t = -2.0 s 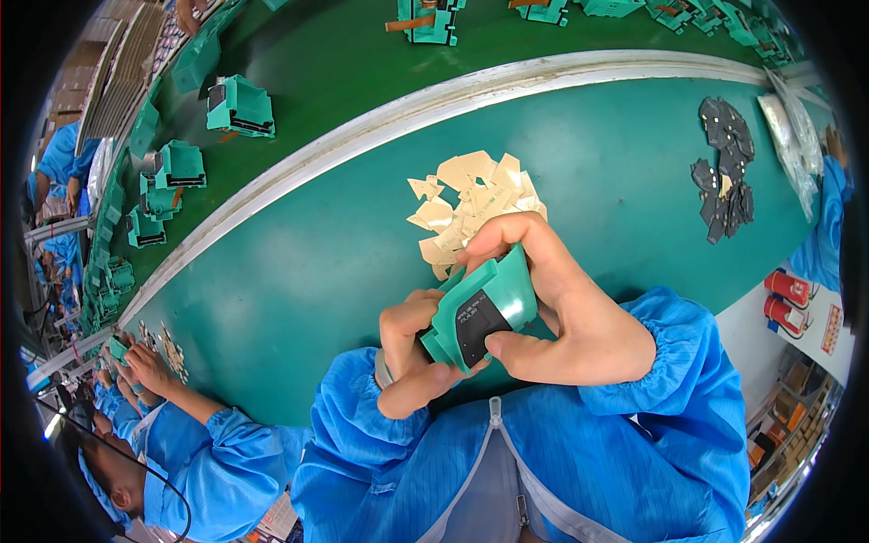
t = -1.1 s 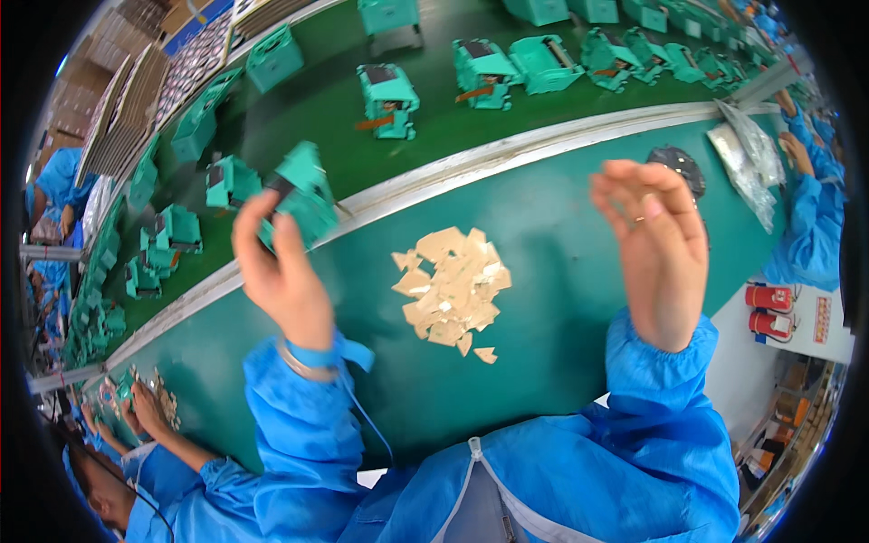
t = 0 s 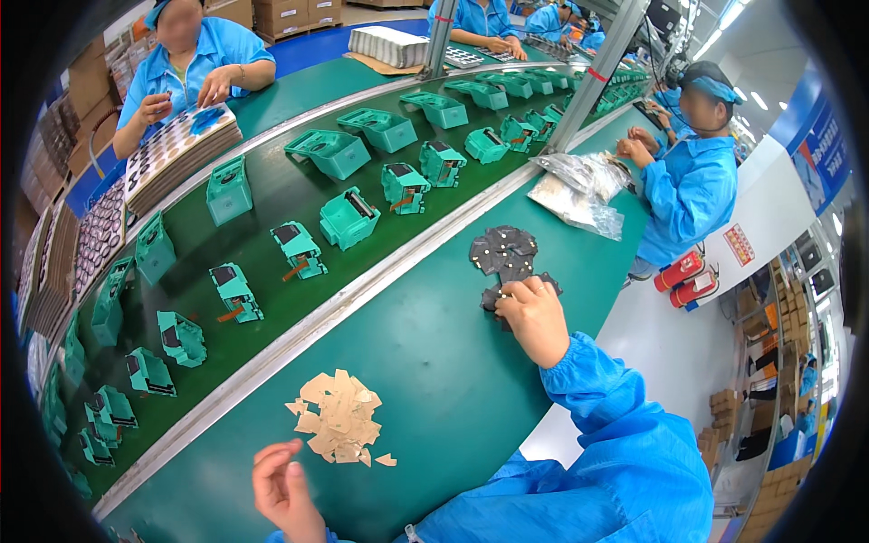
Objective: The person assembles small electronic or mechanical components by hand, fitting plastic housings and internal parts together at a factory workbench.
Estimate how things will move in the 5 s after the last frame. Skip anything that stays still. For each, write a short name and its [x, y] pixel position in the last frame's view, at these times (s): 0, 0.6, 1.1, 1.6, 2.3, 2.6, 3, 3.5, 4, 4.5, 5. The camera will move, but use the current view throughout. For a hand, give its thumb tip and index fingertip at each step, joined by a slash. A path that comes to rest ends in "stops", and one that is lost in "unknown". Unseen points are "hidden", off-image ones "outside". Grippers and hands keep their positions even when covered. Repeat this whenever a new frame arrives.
black adhesive keypad panel: hidden [342, 415] [341, 437] [352, 434] [320, 418] [322, 421] [351, 419] [356, 420] [362, 421] [341, 434] [382, 448]
left hand: [295, 463]/[290, 454] [360, 441]/[343, 424] [347, 444]/[338, 438] [353, 443]/[346, 435] [321, 438]/[313, 428] [339, 431]/[329, 417] [352, 426]/[329, 406] [355, 430]/[347, 419] [362, 429]/[356, 421] [350, 433]/[322, 415] [383, 458]/[323, 413]
right hand: [509, 313]/[505, 308] [350, 414]/[341, 408] [355, 437]/[339, 425] [369, 438]/[352, 426] [369, 405]/[369, 400] [361, 411]/[350, 415] [368, 409]/[362, 403] [372, 413]/[357, 403] [375, 417]/[361, 412] [379, 388]/[375, 383] [377, 428]/[369, 425]

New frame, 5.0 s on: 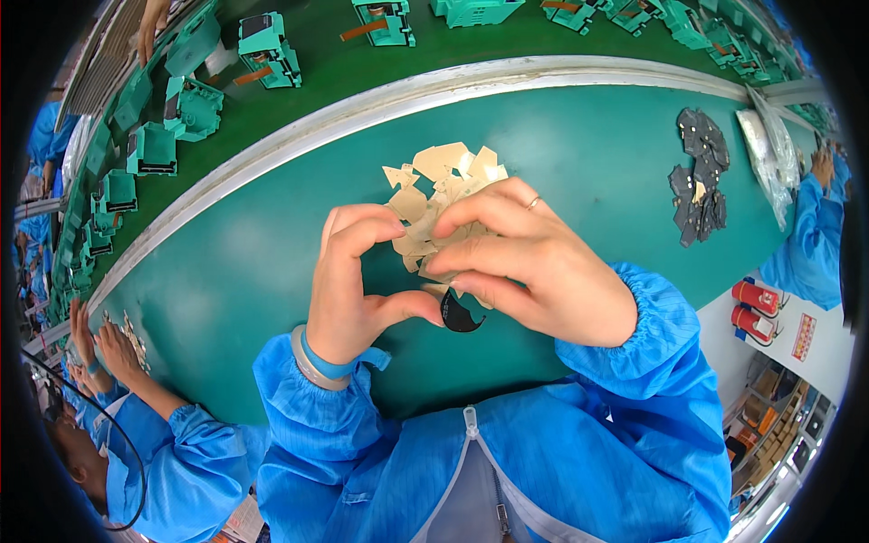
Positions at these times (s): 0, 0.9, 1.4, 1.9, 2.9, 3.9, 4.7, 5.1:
green plastic housing: [475, 10] [475, 10] [475, 10] [475, 10] [475, 10] [523, 285] [508, 264] [513, 263]
black adhesive keypad panel: [459, 312] [443, 339] [451, 350] [475, 331] hidden [526, 66] [549, 217] [539, 221]
left hand: [448, 321]/[397, 227] [424, 364]/[410, 231] [439, 372]/[420, 228] [466, 327]/[444, 223] [433, 253]/[430, 238] [515, 294]/[519, 231] [514, 261]/[508, 212] [518, 255]/[506, 208]
right hand: [469, 280]/[462, 274] [465, 307]/[440, 277] [501, 233]/[490, 221] [479, 324]/[459, 290] [503, 139]/[469, 81] [555, 193]/[565, 82] [536, 233]/[569, 209] [526, 233]/[558, 214]

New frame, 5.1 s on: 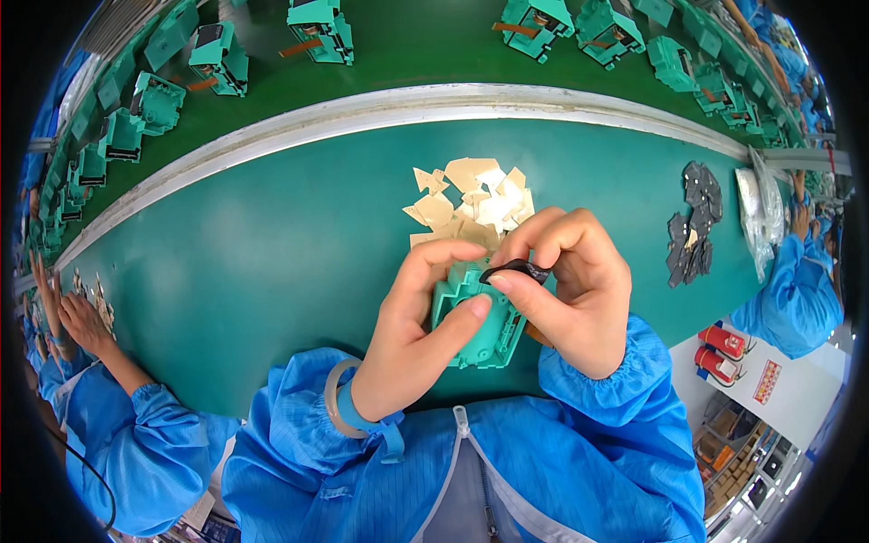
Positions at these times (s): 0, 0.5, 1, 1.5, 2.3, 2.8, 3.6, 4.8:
green plastic housing: [479, 316] [482, 317] [478, 316] [458, 307] [462, 308] [460, 306] [474, 320] [323, 17]
black adhesive keypad panel: [515, 271] [511, 272] [512, 273] [491, 286] [478, 328] [473, 326] [456, 337] [311, 4]
left hand: [486, 304]/[481, 251] [485, 298]/[484, 254] [486, 293]/[483, 262] [473, 312]/[448, 266] [468, 355]/[433, 307] [473, 358]/[442, 304] [474, 359]/[444, 323] [320, 69]/[277, 33]
right hand: [499, 282]/[537, 268] [497, 279]/[534, 266] [496, 280]/[530, 269] [493, 298]/[521, 281] [497, 337]/[532, 309] [485, 331]/[521, 307] [512, 280]/[550, 205] [671, 240]/[675, 232]

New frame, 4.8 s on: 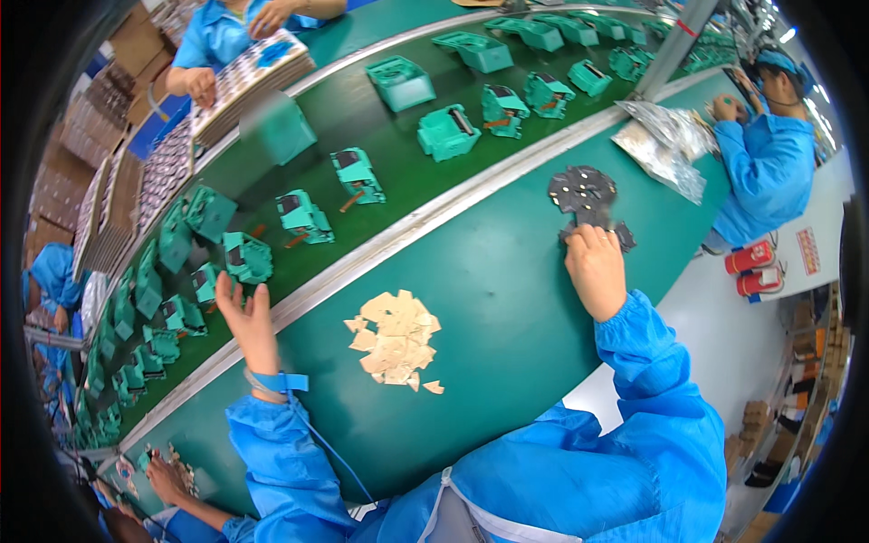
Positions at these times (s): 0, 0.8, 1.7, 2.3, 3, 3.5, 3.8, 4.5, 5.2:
black adhesive keypad panel: hidden [370, 343] [367, 317] [362, 320] [360, 286] [343, 293] [365, 289] [405, 291] [419, 284]
left hand: [260, 287]/[224, 272] [364, 353]/[360, 323] [367, 333]/[355, 319] [366, 330]/[355, 316] [366, 306]/[354, 297] [360, 305]/[349, 296] [383, 303]/[366, 295] [404, 305]/[398, 289] [421, 297]/[411, 288]
right hand: [575, 252]/[575, 244] [373, 344]/[358, 311] [375, 326]/[362, 303] [398, 268]/[389, 256] [412, 257]/[410, 247] [425, 309]/[416, 303] [396, 276]/[388, 265] [427, 276]/[424, 257] [437, 285]/[425, 271]

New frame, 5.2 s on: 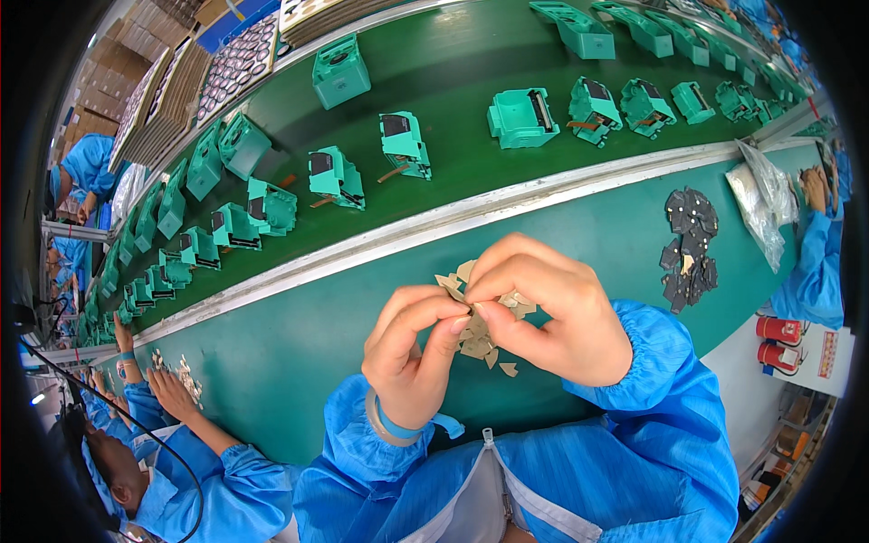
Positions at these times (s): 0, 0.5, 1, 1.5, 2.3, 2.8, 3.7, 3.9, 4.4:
green plastic housing: [523, 118] [523, 118] [523, 118] [523, 118] [519, 118] [554, 319] [560, 299] [565, 296] [571, 286]
black adhesive keypad panel: [467, 305] [469, 290] [420, 253] [470, 279] [493, 80] [529, 132] [579, 263] [579, 260] [582, 251]
left hand: [465, 317]/[457, 306] [470, 307]/[463, 297] [395, 264]/[400, 229] [449, 280]/[455, 248] [435, 270]/[443, 247] [554, 356]/[555, 273] [558, 303]/[545, 253] [567, 300]/[553, 250] [567, 290]/[554, 241]
right hand: [488, 313]/[479, 297] [497, 297]/[501, 285] [516, 313]/[509, 305] [490, 278]/[477, 241] [530, 145]/[506, 82] [588, 308]/[547, 144] [563, 284]/[594, 233] [563, 277]/[591, 230] [566, 266]/[595, 229]

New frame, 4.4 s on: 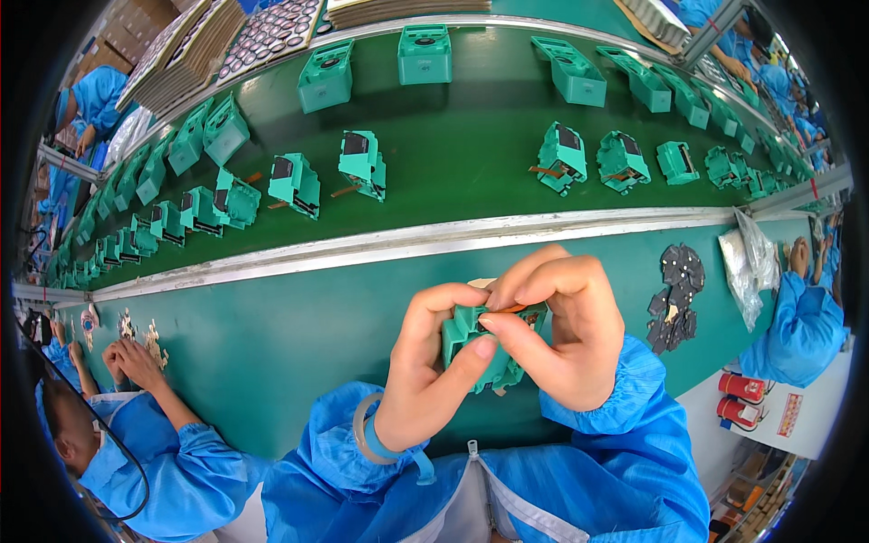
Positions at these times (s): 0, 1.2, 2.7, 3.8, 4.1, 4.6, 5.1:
green plastic housing: [486, 345] [508, 330] [541, 311] [567, 308] [579, 304] [591, 306] [423, 138]
black adhesive keypad panel: [504, 312] [529, 293] [573, 321] [593, 319] [580, 312] [583, 326] [408, 131]
left hand: [487, 344]/[481, 294] [512, 329]/[506, 289] [543, 345]/[513, 312] [567, 347]/[551, 319] [565, 344]/[548, 324] [574, 372]/[567, 326] [417, 151]/[402, 134]
right hand: [486, 323]/[520, 293] [517, 301]/[542, 275] [560, 335]/[585, 305] [584, 326]/[605, 302] [589, 313]/[609, 246] [648, 212]/[655, 174] [698, 296]/[704, 286]

